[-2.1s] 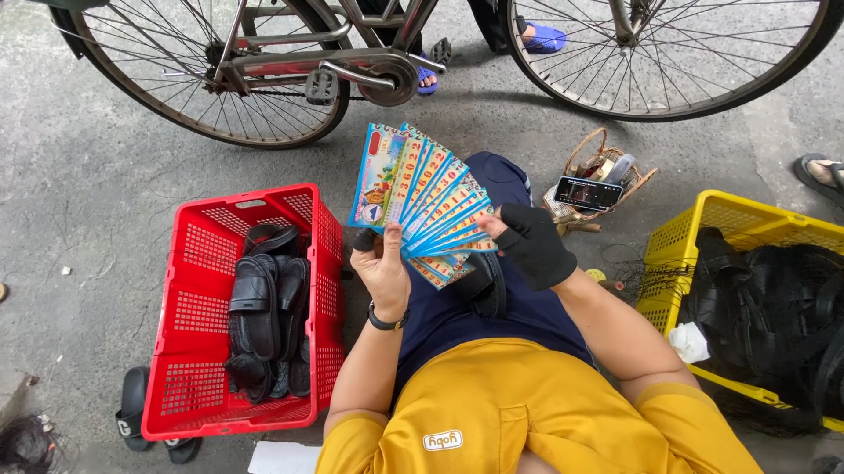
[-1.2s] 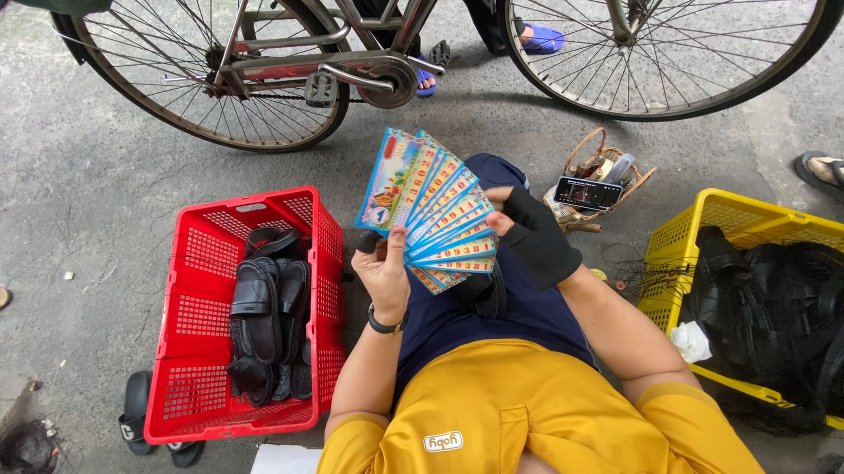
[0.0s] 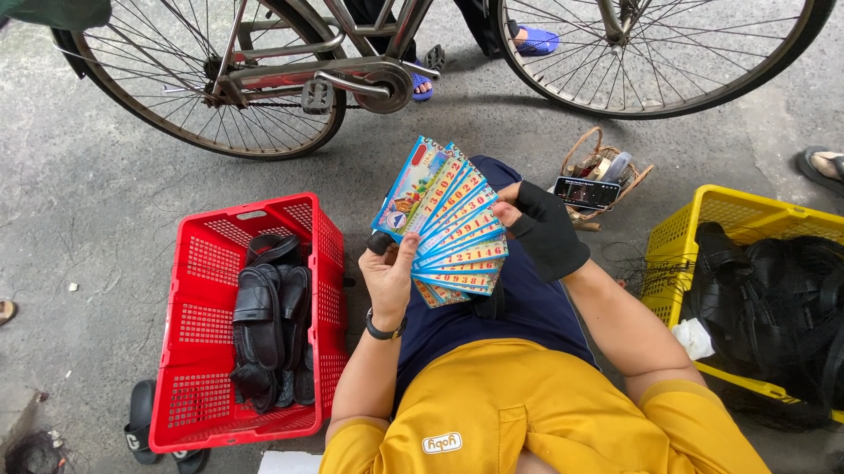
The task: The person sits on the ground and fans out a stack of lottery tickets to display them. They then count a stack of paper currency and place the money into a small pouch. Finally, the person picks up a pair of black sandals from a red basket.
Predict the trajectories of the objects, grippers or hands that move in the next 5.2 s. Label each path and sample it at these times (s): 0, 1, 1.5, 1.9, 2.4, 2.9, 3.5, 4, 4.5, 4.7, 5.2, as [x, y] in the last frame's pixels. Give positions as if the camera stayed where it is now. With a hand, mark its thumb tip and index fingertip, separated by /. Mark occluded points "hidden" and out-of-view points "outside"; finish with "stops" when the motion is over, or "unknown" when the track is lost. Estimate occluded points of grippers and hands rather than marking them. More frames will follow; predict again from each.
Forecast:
stack of blue lottery tickets: [446, 220] [394, 204] [376, 203] [377, 205] [373, 206] [377, 227] [375, 206] [376, 212] [374, 226] [372, 210] [374, 202]
left hand: [421, 223]/[417, 240] [365, 217]/[364, 220] [342, 214]/[350, 213] [345, 215]/[352, 208] [345, 219]/[357, 205] [361, 221]/[376, 206] [346, 225]/[348, 216] [357, 215]/[371, 206] [368, 227]/[379, 213] [347, 219]/[356, 204] [341, 221]/[343, 211]
right hand: [494, 203]/[491, 203] [475, 233]/[474, 193] [445, 253]/[446, 245] [457, 242]/[451, 235] [439, 247]/[438, 244] [441, 243]/[441, 254] [427, 288]/[427, 252] [435, 269]/[439, 262] [448, 259]/[451, 260] [452, 258]/[462, 236] [429, 273]/[424, 261]

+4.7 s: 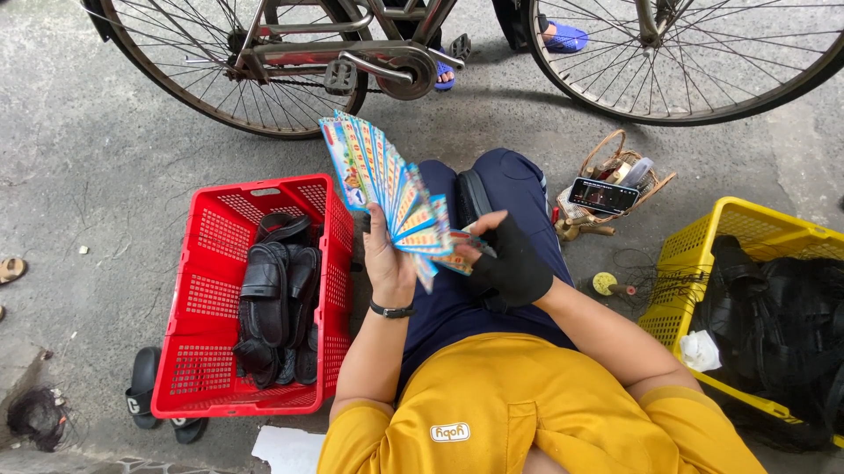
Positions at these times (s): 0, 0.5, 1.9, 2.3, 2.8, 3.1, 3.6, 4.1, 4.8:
stack of blue lottery tickets: [393, 195] [398, 187] [413, 189] [420, 192] [423, 195] [414, 191] [414, 187] [404, 188] [401, 186]
left hand: [369, 202]/[378, 188] [363, 203]/[365, 193] [384, 204]/[377, 197] [389, 201]/[389, 198] [390, 198]/[396, 193] [382, 200]/[383, 199] [381, 198]/[387, 196] [373, 196]/[381, 197] [373, 198]/[380, 200]
right hand: [469, 249]/[481, 229] [448, 262]/[442, 250] [467, 237]/[459, 226] [490, 236]/[490, 229] [482, 236]/[498, 228] [488, 229]/[485, 222] [489, 226]/[483, 219] [473, 254]/[485, 200] [454, 268]/[460, 234]

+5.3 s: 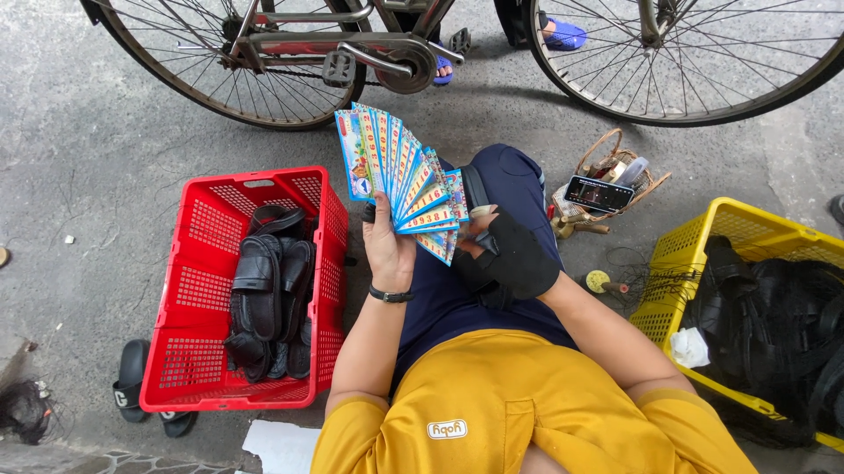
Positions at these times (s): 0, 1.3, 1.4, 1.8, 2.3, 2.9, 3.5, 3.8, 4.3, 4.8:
stack of blue lottery tickets: [402, 180] [405, 180] [403, 178] [401, 177] [402, 177] [405, 178] [409, 182] [430, 188] [435, 189] [416, 183]
left hand: [374, 189]/[381, 194] [377, 189]/[383, 194] [375, 190]/[381, 195] [372, 190]/[379, 194] [374, 190]/[376, 191] [377, 191]/[380, 191] [379, 195]/[380, 197] [405, 206]/[394, 203] [412, 207]/[403, 205] [388, 197]/[384, 202]
right hand: [456, 245]/[467, 227] [467, 232]/[465, 218] [453, 245]/[459, 228] [454, 240]/[467, 215] [452, 248]/[468, 225] [449, 234]/[464, 224] [494, 224]/[494, 207] [500, 209]/[509, 190] [498, 200]/[501, 198] [608, 146]/[621, 147]

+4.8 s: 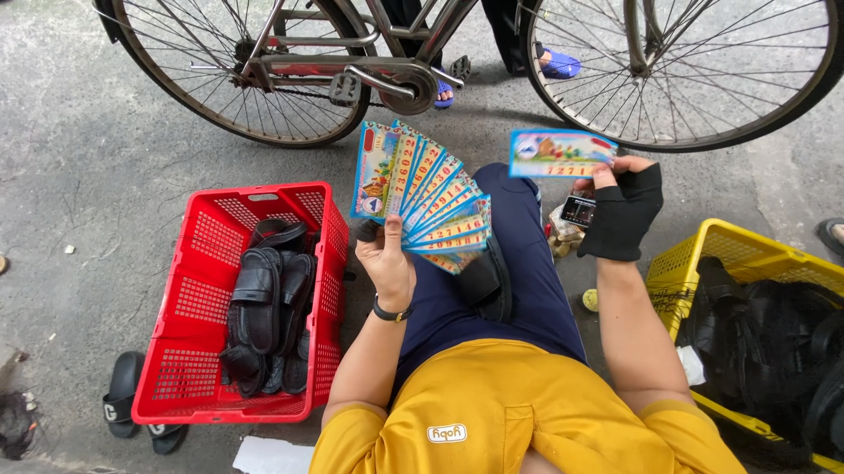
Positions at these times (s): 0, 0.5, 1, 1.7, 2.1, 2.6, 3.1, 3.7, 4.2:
stack of blue lottery tickets: [421, 194] [424, 196] [423, 200] [406, 197] [407, 198] [434, 206] [439, 206] [456, 214] [479, 228]
single blue lottery ticket: [562, 154] [493, 224] hidden hidden hidden hidden hidden hidden hidden
left hand: [394, 207]/[390, 211] [395, 203]/[394, 206] [393, 205]/[394, 206] [370, 208]/[376, 208] [379, 211]/[375, 214] [402, 217]/[400, 210] [416, 224]/[409, 224] [437, 222]/[424, 232] [458, 224]/[447, 243]
right hand: [601, 164]/[613, 165] [506, 229]/[514, 228] [489, 234]/[500, 200] [474, 267]/[484, 232] [459, 254]/[469, 242] [509, 225]/[529, 194] [466, 248]/[478, 208] [510, 224]/[525, 163] [516, 191]/[517, 166]

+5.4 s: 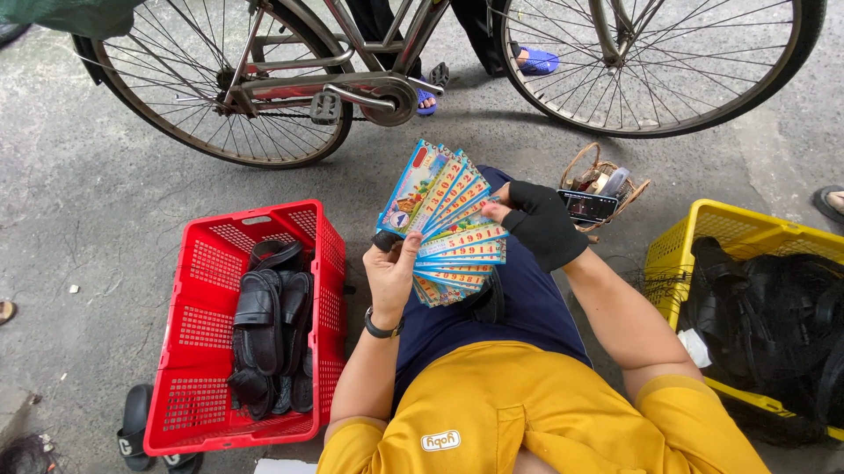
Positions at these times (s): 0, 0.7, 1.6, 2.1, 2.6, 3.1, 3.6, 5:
stack of blue lottery tickets: [446, 221] [436, 219] [463, 237] [466, 239] [439, 219] [424, 212] [412, 211] [396, 208]
left hand: [419, 225]/[416, 244] [410, 220]/[409, 238] [441, 234]/[440, 244] [443, 236]/[444, 245] [412, 229]/[415, 231] [397, 225]/[398, 222] [387, 224]/[385, 214] [370, 220]/[365, 206]
right hand: [485, 202]/[484, 203] [481, 220]/[486, 220] [490, 185]/[499, 200] [486, 182]/[495, 194] [487, 225]/[488, 186] [475, 227]/[479, 210] [466, 233]/[471, 214] [468, 236]/[465, 217]

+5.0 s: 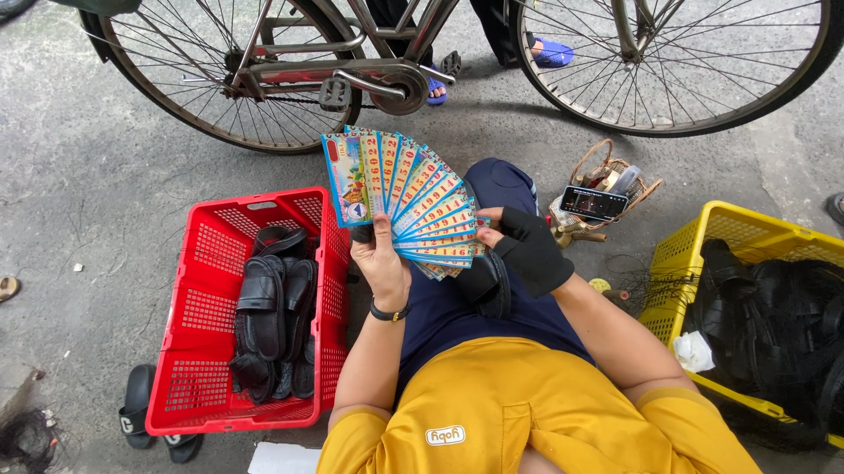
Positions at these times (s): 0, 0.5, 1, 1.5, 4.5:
stack of blue lottery tickets: [406, 199] [443, 208] [438, 204] [449, 176] [431, 240]
left hand: [379, 210]/[375, 196] [415, 219]/[412, 211] [413, 207]/[419, 208] [418, 181]/[420, 179] [446, 269]/[421, 257]
right hand: [478, 230]/[475, 210] [532, 210]/[513, 205] [482, 326]/[465, 282] [462, 266]/[514, 207] unknown

